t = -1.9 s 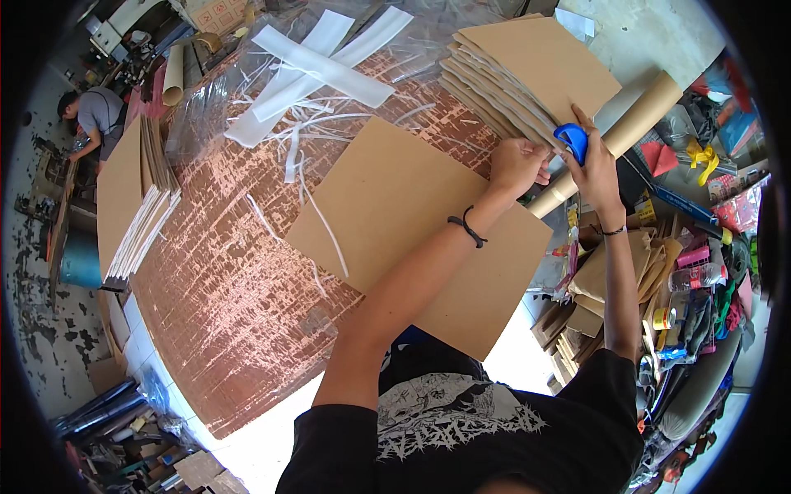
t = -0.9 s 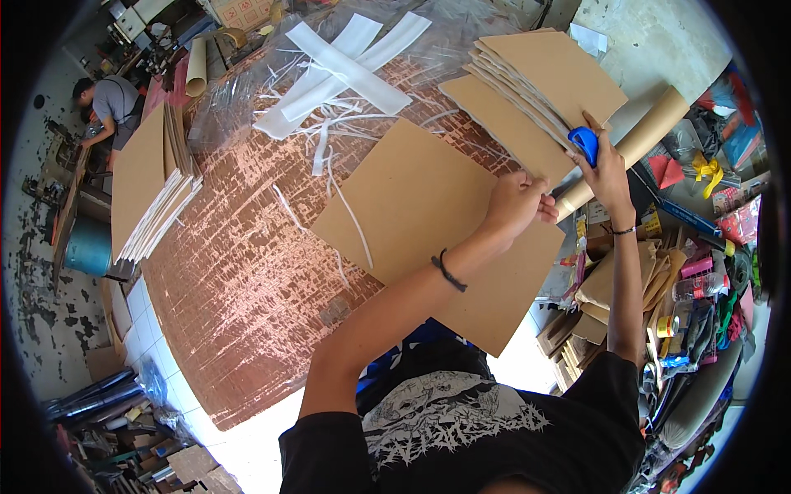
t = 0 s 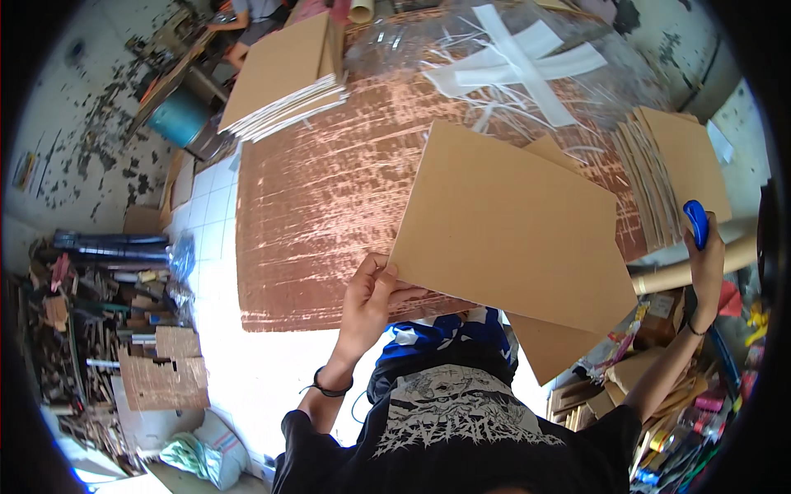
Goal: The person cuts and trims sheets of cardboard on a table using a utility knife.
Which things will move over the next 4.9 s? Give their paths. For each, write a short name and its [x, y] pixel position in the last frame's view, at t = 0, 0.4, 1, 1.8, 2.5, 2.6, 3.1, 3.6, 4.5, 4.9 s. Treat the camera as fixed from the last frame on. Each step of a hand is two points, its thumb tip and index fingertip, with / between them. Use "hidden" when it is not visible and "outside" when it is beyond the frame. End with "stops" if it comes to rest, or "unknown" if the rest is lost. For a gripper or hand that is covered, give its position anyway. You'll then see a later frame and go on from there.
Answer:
foam-backed brown cardboard sheet: [513, 228] [492, 213] [389, 177] [405, 158] [412, 160] [417, 159] [428, 165] [430, 174] [406, 192] [364, 206]
blue utility knife: [697, 224] [554, 105] [509, 35] [558, 35] [530, 34] [533, 35] [535, 43] [529, 46] [569, 124] [580, 148]
left hand: [392, 264]/[407, 266] [367, 283]/[368, 273] [277, 241]/[252, 203] [388, 290]/[395, 272] [342, 287]/[328, 240] [343, 284]/[332, 240] [347, 298]/[339, 245] [311, 301]/[336, 239] [311, 261]/[312, 232] [236, 250]/[245, 228]
right hand: [690, 231]/[698, 217] [534, 123]/[535, 93] [452, 73]/[484, 47] [485, 46]/[524, 32] [484, 37]/[500, 32] [487, 38]/[505, 34] [492, 48]/[511, 49] [493, 54]/[514, 63] [534, 124]/[550, 128] [551, 149]/[560, 144]

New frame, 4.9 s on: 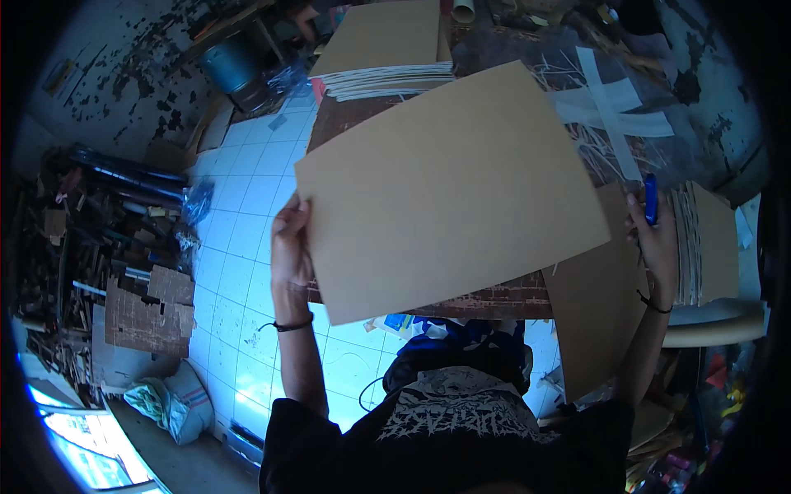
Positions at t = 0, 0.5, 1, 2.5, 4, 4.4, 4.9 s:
foam-backed brown cardboard sheet: [445, 195] [361, 222] [387, 231] stops
blue utility knife: [650, 201] [673, 228] [611, 181] [501, 182] [497, 193] [503, 206] [506, 233]
left hand: [307, 202]/[320, 182] [269, 194]/[269, 178] [450, 206]/[455, 171] [455, 207]/[455, 153] [458, 219]/[459, 152] stops
right hand: [630, 195]/[633, 193] [654, 213]/[651, 214] [600, 161]/[587, 165] [475, 170]/[489, 153] [476, 177]/[487, 163] [480, 190]/[492, 177] [483, 216]/[496, 203]

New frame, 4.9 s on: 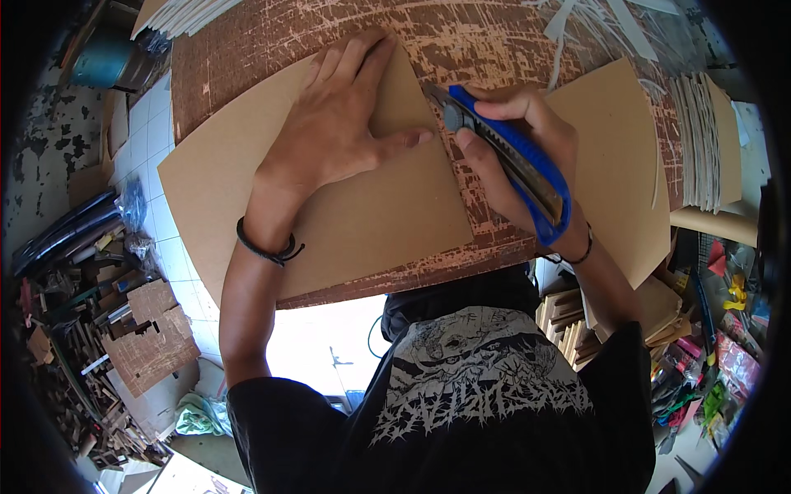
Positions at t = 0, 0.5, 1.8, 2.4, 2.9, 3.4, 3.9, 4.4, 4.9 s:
blue utility knife: [507, 158] [509, 162] [513, 246] [527, 274] [523, 289] [526, 313] [551, 171] [482, 82] [471, 85]
left hand: [412, 132]/[392, 35] [422, 162]/[402, 59] [427, 191]/[413, 74] [433, 198]/[413, 79] [420, 187]/[412, 80] unknown
right hand: [460, 133]/[480, 109] [465, 133]/[486, 111] [483, 225]/[505, 204] [491, 253]/[514, 234] [491, 274]/[515, 256] [498, 302]/[522, 286] [505, 140]/[527, 108] [437, 59]/[454, 36] [427, 60]/[446, 38]

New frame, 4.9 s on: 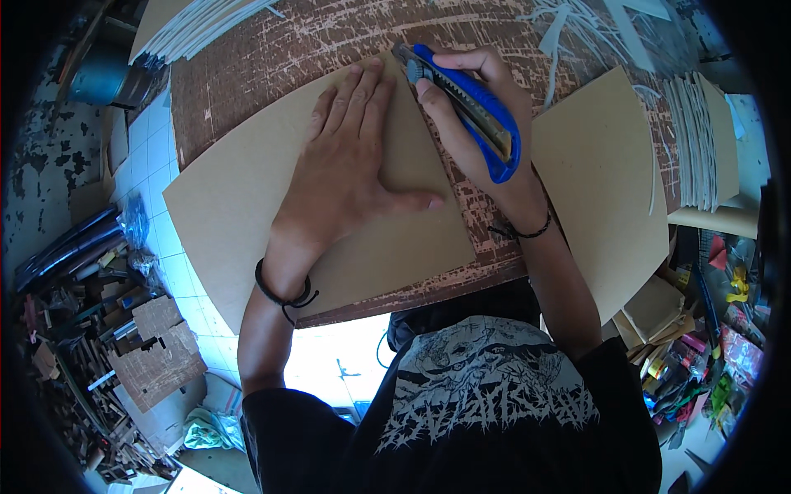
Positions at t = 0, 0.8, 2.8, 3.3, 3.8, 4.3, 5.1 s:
blue utility knife: [466, 109] [500, 191] [528, 303] [600, 308] [615, 202] stops
left hand: [431, 199]/[382, 76] [427, 195]/[379, 75] [416, 187]/[376, 72] [419, 181]/[378, 66] [362, 57]/[337, 50] outside/[320, 28] [357, 19]/[335, 48]
right hand: [422, 85]/[441, 62] [456, 166]/[476, 144] [498, 294]/[521, 272] [568, 285]/[594, 271] [629, 180]/[623, 159] [382, 96]/[370, 94] [388, 27]/[389, 42]

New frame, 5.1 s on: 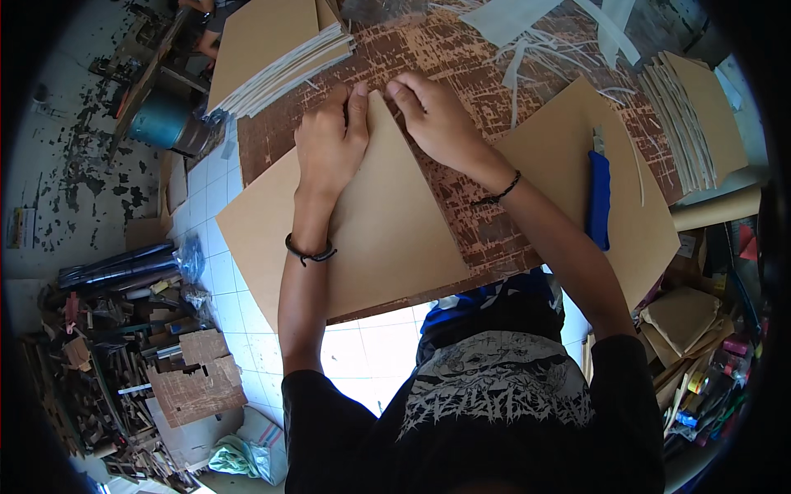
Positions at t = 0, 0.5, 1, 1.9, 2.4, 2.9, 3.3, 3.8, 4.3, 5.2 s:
left hand: [362, 90]/[353, 110] [377, 94]/[365, 104] [382, 97]/[371, 105] [376, 87]/[364, 103] [371, 89]/[361, 104] [371, 89]/[363, 98] [370, 88]/[363, 99] stops
right hand: [384, 93]/[390, 102] [425, 175]/[430, 187] [456, 187]/[454, 193] [451, 207]/[445, 211] [451, 214]/[445, 215] [459, 211]/[454, 210] [454, 214]/[451, 217] [451, 212]/[447, 209] [465, 227]/[459, 216] [474, 236]/[470, 229]

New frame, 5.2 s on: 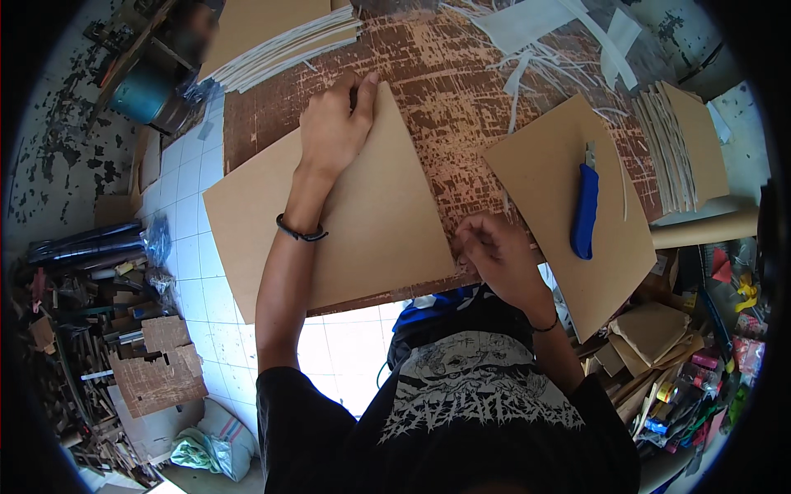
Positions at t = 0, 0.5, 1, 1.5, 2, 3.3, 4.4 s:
left hand: [373, 78]/[360, 95] [370, 88]/[360, 104] [368, 92]/[358, 108] [372, 98]/[360, 113] [373, 100]/[363, 116] [374, 103]/[366, 113] [371, 109]/[363, 121]
right hand: [461, 238]/[457, 231] [451, 262]/[446, 247] [452, 283]/[442, 266] [452, 281]/[445, 262] [448, 279]/[445, 265] [449, 274]/[446, 262] [448, 281]/[443, 268]

